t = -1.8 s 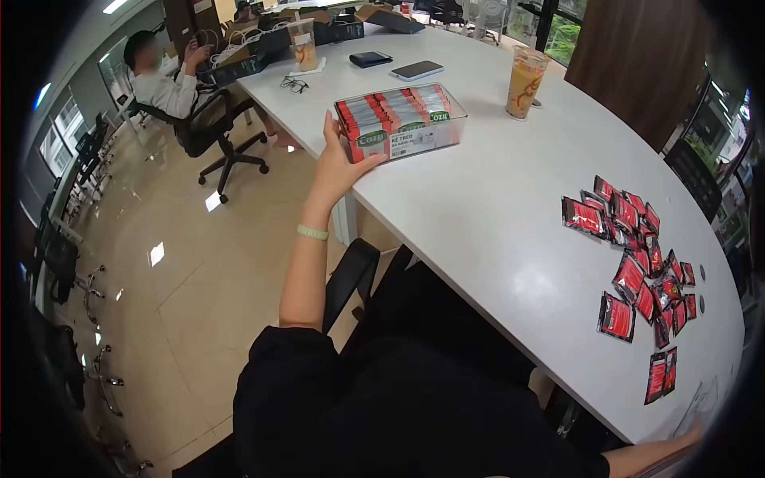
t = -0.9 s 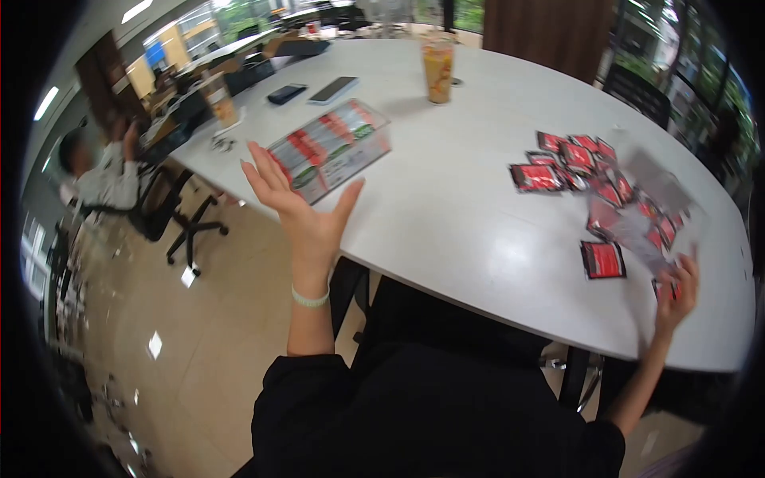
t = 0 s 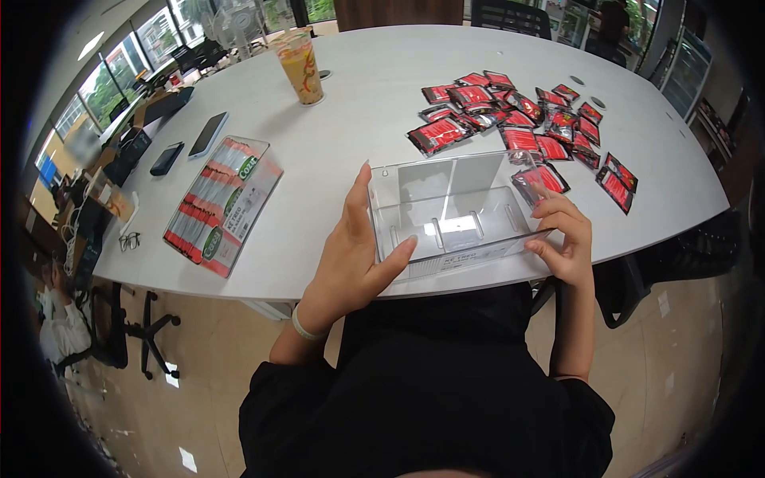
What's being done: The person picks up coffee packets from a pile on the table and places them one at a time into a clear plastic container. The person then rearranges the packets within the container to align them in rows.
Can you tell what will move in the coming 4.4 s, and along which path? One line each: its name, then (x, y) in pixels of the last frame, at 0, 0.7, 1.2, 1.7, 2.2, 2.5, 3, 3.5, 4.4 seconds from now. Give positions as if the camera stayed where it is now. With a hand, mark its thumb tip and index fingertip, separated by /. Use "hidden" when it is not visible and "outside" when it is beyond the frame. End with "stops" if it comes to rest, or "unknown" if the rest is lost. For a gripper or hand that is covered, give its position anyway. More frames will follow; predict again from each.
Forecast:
stack of red and black coffee packets: hidden hidden hidden (399, 127) (370, 114) (364, 113) (378, 122) (378, 125) (373, 127)
left hand: (410, 245)/(361, 167) (355, 230)/(262, 143) (307, 170)/(273, 115) (412, 126)/(397, 113) (372, 112)/(364, 112) (366, 112)/(360, 108) (370, 108)/(371, 110) (380, 117)/(386, 119) (396, 118)/(392, 112)
right hand: (528, 246)/(542, 226) (460, 143)/(451, 119) (462, 107)/(460, 108) (416, 121)/(413, 109) (441, 138)/(426, 117) (420, 119)/(409, 108) (392, 111)/(399, 110) (434, 99)/(451, 92) (409, 101)/(410, 95)

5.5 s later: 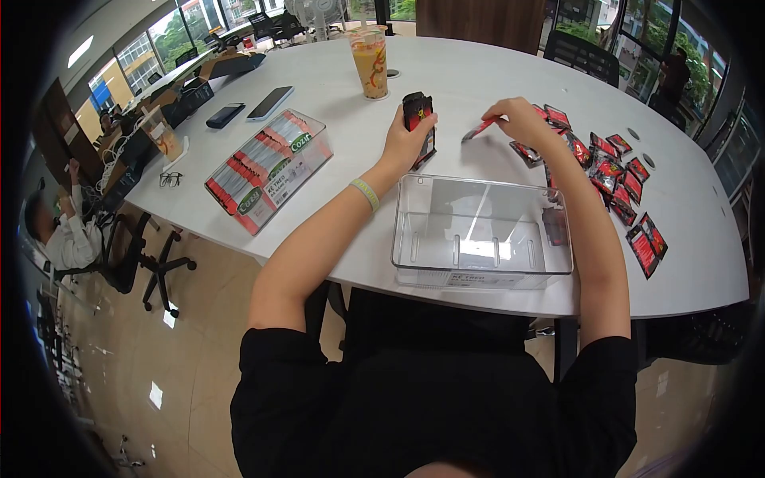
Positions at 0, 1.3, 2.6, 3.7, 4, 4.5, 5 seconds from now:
stack of red and black coffee packets: (418, 127) (437, 127) (441, 144) (432, 141) (446, 143) (440, 144) (438, 146)
left hand: (435, 116)/(426, 113) (454, 149)/(443, 116) (444, 136)/(456, 111) (438, 126)/(443, 104) (457, 139)/(455, 111) (464, 144)/(446, 112) (458, 148)/(449, 109)
right hand: (500, 122)/(487, 117) (440, 157)/(433, 135) (537, 159)/(520, 135) (489, 141)/(476, 133) (465, 141)/(461, 118) (457, 143)/(454, 115) (455, 146)/(446, 101)

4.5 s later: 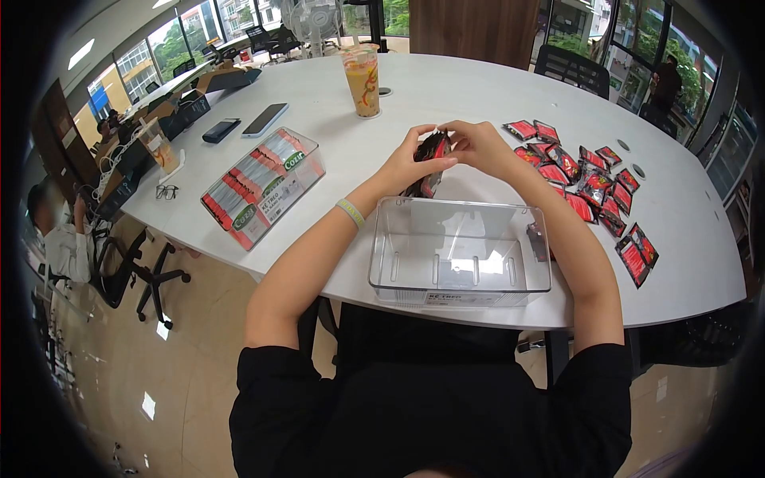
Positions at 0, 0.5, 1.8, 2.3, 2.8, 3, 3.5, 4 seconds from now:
red and black coffee packet: hidden hidden (456, 163) (479, 126) (414, 213) stops
left hand: (452, 163)/(435, 131) (446, 167)/(438, 128) (447, 165)/(429, 121) (439, 167)/(430, 120) (438, 166)/(430, 120) (438, 167)/(431, 120) (444, 167)/(443, 130) (439, 145)/(445, 133)
right hand: (446, 161)/(443, 134) (444, 165)/(435, 121) (469, 145)/(467, 135) (498, 111)/(511, 104) (437, 205)/(469, 197) (435, 205)/(470, 192) (448, 159)/(445, 132) (473, 135)/(479, 126)

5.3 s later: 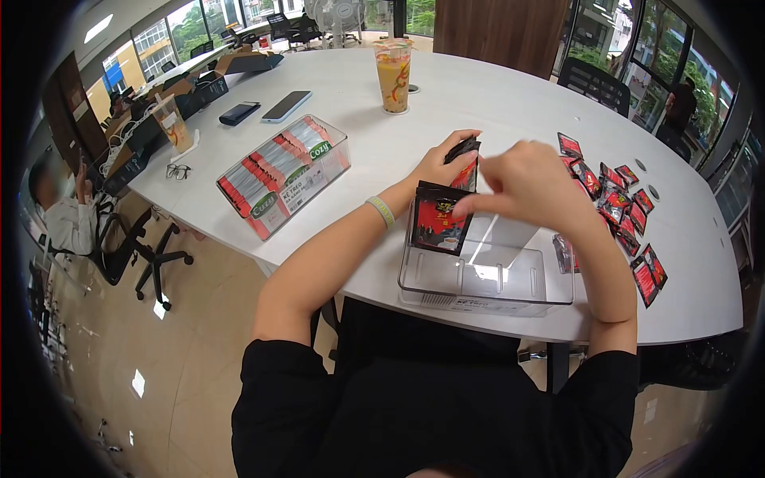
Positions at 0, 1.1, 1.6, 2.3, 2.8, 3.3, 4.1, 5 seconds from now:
red and black coffee packet: (440, 220) (429, 201) stops
red and black coffee packet: hidden (498, 138) (443, 236) (432, 231) (430, 258) (430, 258) (430, 258) hidden
red and black coffee packet: hidden hidden hidden hidden (478, 161) (488, 175) (452, 249) (420, 258)
left hand: (475, 155)/(478, 134) (472, 170)/(483, 151) (464, 162)/(474, 146) (465, 163)/(474, 149) (481, 173)/(483, 167) (468, 162)/(474, 155) (470, 154)/(475, 151) (484, 171)/(485, 170)
right hand: (465, 204)/(505, 189) (510, 142)/(511, 124) (465, 243)/(472, 216) (447, 228)/(447, 161) (493, 154)/(496, 146) (523, 156)/(523, 149) (475, 236)/(484, 221) (481, 158)/(493, 141)

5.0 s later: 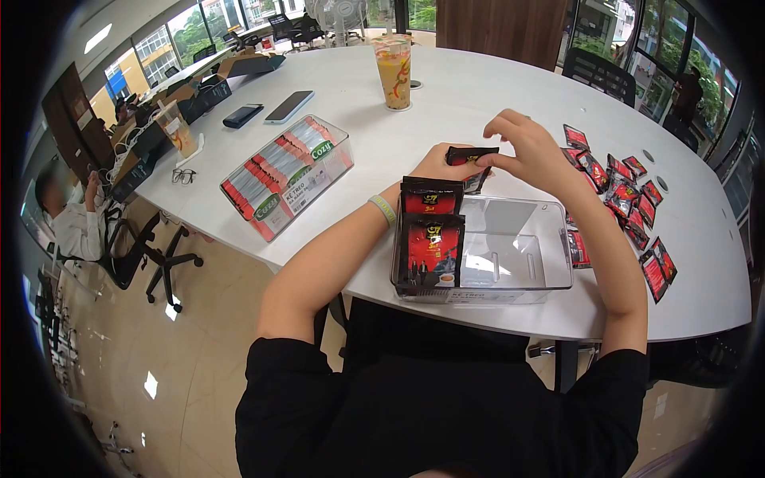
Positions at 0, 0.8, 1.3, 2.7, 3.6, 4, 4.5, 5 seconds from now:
red and black coffee packet: (473, 159) (448, 201) (443, 246) (433, 246) (425, 252) (428, 256) (431, 260) (433, 267)
red and black coffee packet: hidden hidden (469, 155) (474, 153) (478, 161) (480, 174) stops
left hand: (487, 166)/(488, 165) (477, 172)/(484, 167) (482, 168)/(483, 160) (485, 170)/(487, 163) (485, 173)/(489, 164) (486, 180)/(488, 176) stops
right hand: (483, 153)/(495, 135) (481, 183)/(493, 177) (468, 234)/(489, 219) (446, 256)/(445, 217) (435, 260)/(441, 217) (434, 277)/(444, 214) (440, 276)/(449, 231) (440, 284)/(440, 224)

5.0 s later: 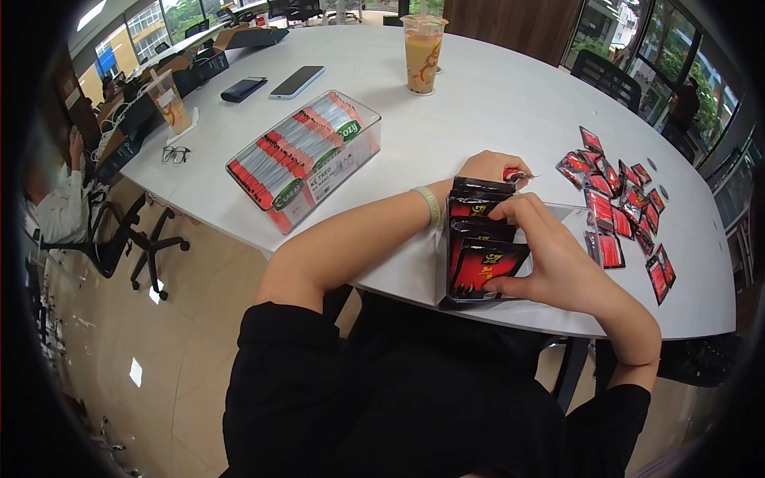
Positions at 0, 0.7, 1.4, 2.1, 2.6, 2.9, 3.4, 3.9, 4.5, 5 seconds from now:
red and black coffee packet: (485, 269) (481, 246) (468, 248) (465, 257) (480, 259) (480, 259) (480, 259) hidden hidden hidden
red and black coffee packet: (516, 174) (515, 174) (512, 166) (505, 160) (497, 152) (505, 155) (519, 241) (479, 265) (481, 258) (481, 258)
red and black coffee packet: (574, 168) (574, 168) (574, 168) (574, 168) (574, 168) (574, 168) (574, 168) (574, 168) (561, 167) (539, 169)
left hand: (524, 185)/(524, 178) (520, 189)/(525, 178) (521, 177)/(520, 171) (514, 169)/(513, 161) (507, 163)/(508, 155) (512, 168)/(511, 160) (512, 169)/(515, 167) (517, 173)/(515, 169) (508, 167)/(508, 166) (494, 148)/(495, 152)
right hand: (496, 288)/(500, 226) (500, 261)/(500, 208) (491, 269)/(467, 189) (483, 267)/(444, 214) (526, 161)/(518, 134) (526, 157)/(518, 149) (556, 215)/(550, 203) (504, 256)/(497, 226) (559, 176)/(562, 170) (540, 182)/(544, 173)

